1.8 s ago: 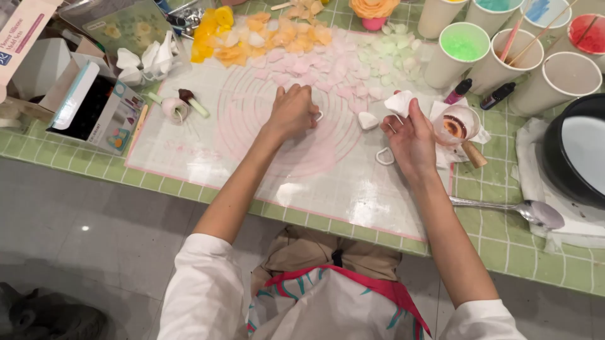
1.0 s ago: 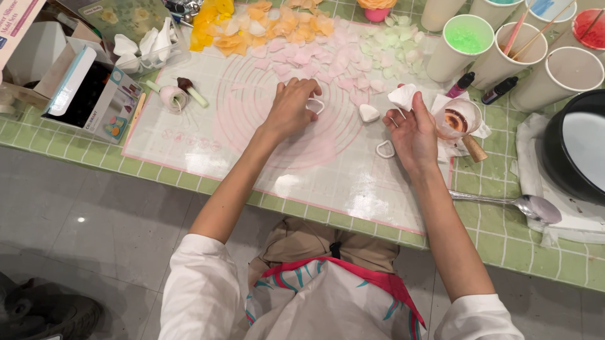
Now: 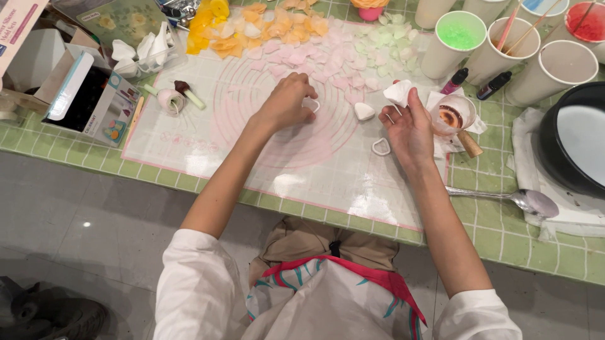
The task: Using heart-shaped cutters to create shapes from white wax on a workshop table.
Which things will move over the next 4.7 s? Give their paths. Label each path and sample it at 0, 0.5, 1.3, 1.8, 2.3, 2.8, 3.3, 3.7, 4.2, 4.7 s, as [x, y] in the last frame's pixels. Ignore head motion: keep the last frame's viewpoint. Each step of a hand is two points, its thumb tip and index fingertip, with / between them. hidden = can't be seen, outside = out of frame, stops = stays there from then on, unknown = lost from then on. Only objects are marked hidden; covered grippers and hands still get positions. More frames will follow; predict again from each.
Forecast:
larger white heart-shaped cutter: [312, 106] [313, 106] [312, 105] [312, 104] [310, 104] [311, 105] [311, 104] [325, 85] [375, 96] [362, 100]
white petal mold, cupped half: [398, 93] [397, 93] [394, 92] [397, 90] [398, 89] [395, 90] [389, 95] [382, 115] [397, 113] [392, 115]
left hand: [310, 118]/[313, 99] [307, 116]/[314, 99] [309, 115]/[299, 99] [310, 112]/[302, 100] [307, 115]/[301, 102] [307, 117]/[309, 97] [314, 105]/[316, 97] [325, 82]/[328, 74] [373, 99]/[377, 91] [364, 96]/[365, 92]
right hand: [416, 92]/[397, 85] [415, 91]/[395, 84] [412, 92]/[392, 85] [416, 89]/[394, 82] [417, 88]/[395, 82] [414, 88]/[394, 82] [408, 93]/[387, 86] [388, 103]/[372, 103] [372, 110]/[379, 87] [375, 107]/[372, 101]

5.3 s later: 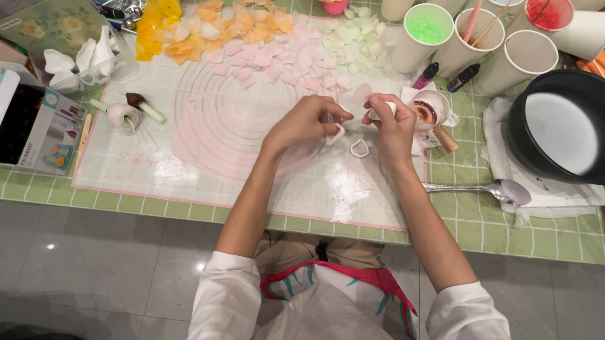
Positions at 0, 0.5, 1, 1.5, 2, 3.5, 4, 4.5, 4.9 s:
larger white heart-shaped cutter: [336, 133] [354, 166] stops
white petal mold, cupped half: [386, 110] [368, 116] [359, 105] [355, 109] [366, 103] [373, 95] [365, 100] [367, 111] [360, 107]
white petal mold, domed half: [342, 113] [342, 113] [342, 113] [342, 113] [342, 113] [364, 97] [364, 93] [366, 106] [359, 100]
thin pale pink wax petal: [362, 95] [354, 99] [356, 109] [353, 111] [365, 102] hidden hidden hidden hidden
left hand: [336, 132]/[351, 117] [349, 96]/[348, 98] [353, 108]/[352, 104] [349, 112]/[342, 109] [347, 92]/[339, 91] [359, 99]/[357, 75] [357, 109]/[359, 91] [362, 113]/[363, 106] [356, 107]/[356, 97]
right hand: [375, 99]/[369, 99] [373, 100]/[360, 102] [369, 101]/[350, 95] [366, 104]/[346, 100] [380, 96]/[366, 82] [378, 101]/[375, 81] [366, 108]/[367, 92] [369, 112]/[371, 113] [364, 111]/[361, 99]

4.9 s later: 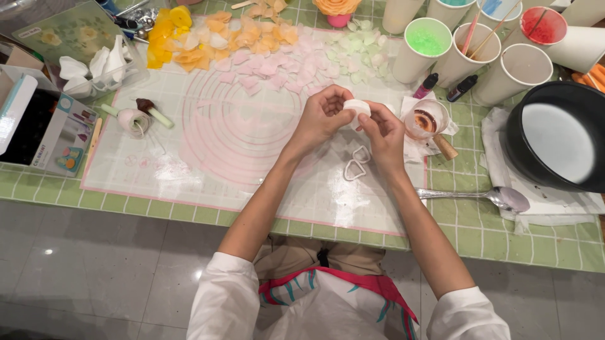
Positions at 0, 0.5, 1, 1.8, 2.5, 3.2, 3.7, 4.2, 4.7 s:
larger white heart-shaped cutter: [354, 171] [354, 171] [354, 171] [354, 171] [354, 171] [354, 171] [354, 171] [354, 171] [349, 160]
white petal mold, cupped half: [357, 112] [361, 112] [361, 113] [364, 100] [368, 99] [361, 103] [370, 98] [383, 96] [383, 96]
white petal mold, domed half: [356, 106] [361, 108] [360, 108] [353, 99] [338, 107] [349, 113] [357, 117] stops
left hand: [353, 112]/[353, 103] [357, 120]/[358, 104] [354, 116]/[358, 106] [352, 105]/[353, 82] [345, 112]/[350, 97] [348, 98]/[347, 96] [202, 69]/[199, 67] [353, 153]/[345, 138] [350, 172]/[351, 149]
right hand: [361, 116]/[358, 104] [365, 118]/[365, 113] [366, 117]/[365, 115] [367, 106]/[368, 93] [380, 103]/[371, 86] [372, 108]/[362, 94] [385, 99]/[368, 88] [399, 99]/[382, 85] [401, 98]/[383, 87]

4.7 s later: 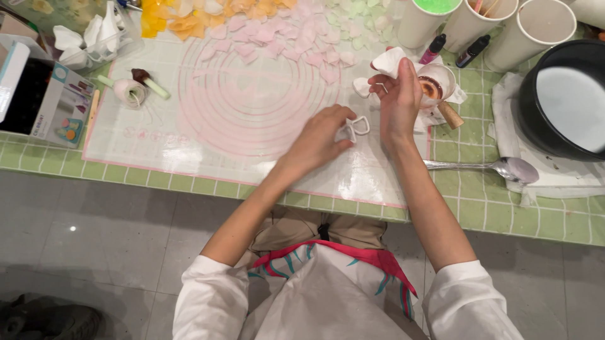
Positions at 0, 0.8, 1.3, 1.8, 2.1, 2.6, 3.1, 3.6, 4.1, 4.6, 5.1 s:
larger white heart-shaped cutter: [351, 131] [293, 105] [296, 103] [299, 104] [300, 105] [300, 104] [299, 103] [299, 102] [298, 103] [292, 101] [301, 78]
white petal mold, cupped half: [389, 62] [384, 64] [383, 64] [381, 65] [382, 66] [384, 64] [381, 65] [380, 66] [357, 76] [351, 77] [359, 99]
left hand: [352, 145]/[353, 120] [291, 115]/[306, 80] [300, 116]/[297, 94] [295, 107]/[295, 99] [296, 109]/[295, 100] [300, 114]/[294, 111] [293, 109]/[294, 106] [297, 111]/[297, 103] [295, 114]/[298, 96] [296, 115]/[294, 92] [308, 81]/[308, 74]
right hand: [408, 64]/[390, 53] [402, 64]/[384, 53] [402, 64]/[383, 53] [400, 65]/[380, 55] [400, 65]/[381, 56] [403, 66]/[382, 55] [401, 65]/[379, 55] [400, 65]/[379, 56] [375, 73]/[354, 69] [368, 74]/[349, 74] [343, 92]/[340, 79]

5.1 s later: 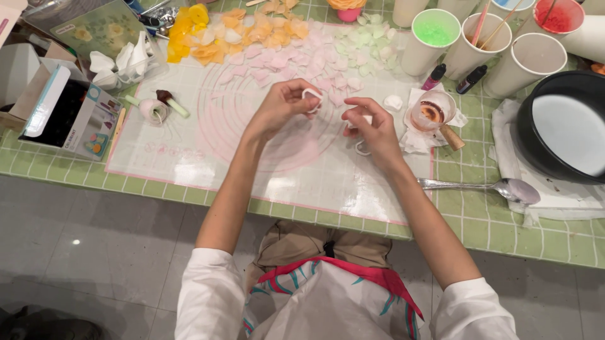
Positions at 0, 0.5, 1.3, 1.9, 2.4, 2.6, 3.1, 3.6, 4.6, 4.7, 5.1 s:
larger white heart-shaped cutter: [311, 100] [346, 108] [339, 104] [346, 129] stops
white petal mold, cupped half: [364, 120] [373, 115] [378, 117] [374, 112] [365, 105] [356, 110] [356, 107] [375, 92] [379, 92] [375, 95] [371, 102]
white petal mold, domed half: [364, 109] [364, 109] [364, 109] [364, 109] [364, 109] [364, 109] [364, 109] [364, 109] [349, 77] [354, 86] [364, 95]
thin pale pink wax petal: hidden [347, 108] [349, 105] [362, 90] [357, 101] [354, 110] [355, 107] [374, 92] [379, 92] [375, 95] [371, 102]
left hand: [317, 103]/[317, 97] [349, 107]/[351, 105] [345, 96]/[343, 96] [343, 96]/[347, 91] [348, 95]/[345, 98] [353, 105]/[346, 106] [350, 102]/[345, 101] [347, 86]/[342, 83] [341, 76]/[350, 65] [354, 91]/[359, 73] [367, 100]/[373, 86]
right hand: [350, 114]/[346, 102] [354, 112]/[354, 95] [358, 107]/[352, 110] [379, 97]/[370, 98] [377, 96]/[355, 92] [369, 101]/[351, 97] [369, 98]/[351, 97] [393, 87]/[381, 73] [399, 90]/[382, 79] [394, 91]/[375, 82] [389, 92]/[367, 86]

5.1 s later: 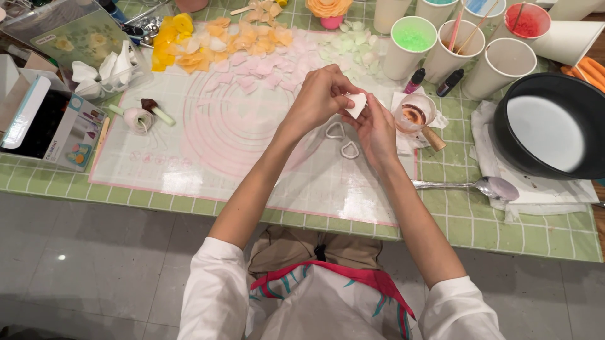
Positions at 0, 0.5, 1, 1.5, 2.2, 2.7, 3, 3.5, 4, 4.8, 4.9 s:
white petal mold, domed half: [350, 98] [356, 94] [348, 91] [348, 107] [352, 100] [346, 102] [346, 99] [343, 94] [336, 87] hidden hidden
left hand: [353, 103]/[358, 90] [352, 100]/[357, 82] [342, 103]/[341, 88] [349, 114]/[345, 109] [348, 106]/[347, 98] [345, 111]/[343, 99] [343, 109]/[344, 98] [340, 99]/[339, 89] [330, 95]/[331, 87] [345, 100]/[347, 86] [344, 102]/[353, 86]
right hand: [373, 95]/[352, 89] [366, 97]/[354, 87] [352, 106]/[353, 84] [352, 112]/[353, 111] [358, 106]/[354, 101] [350, 112]/[347, 101] [350, 110]/[348, 102] [355, 101]/[353, 86] [364, 98]/[359, 84] [364, 103]/[359, 90] [363, 103]/[359, 94]

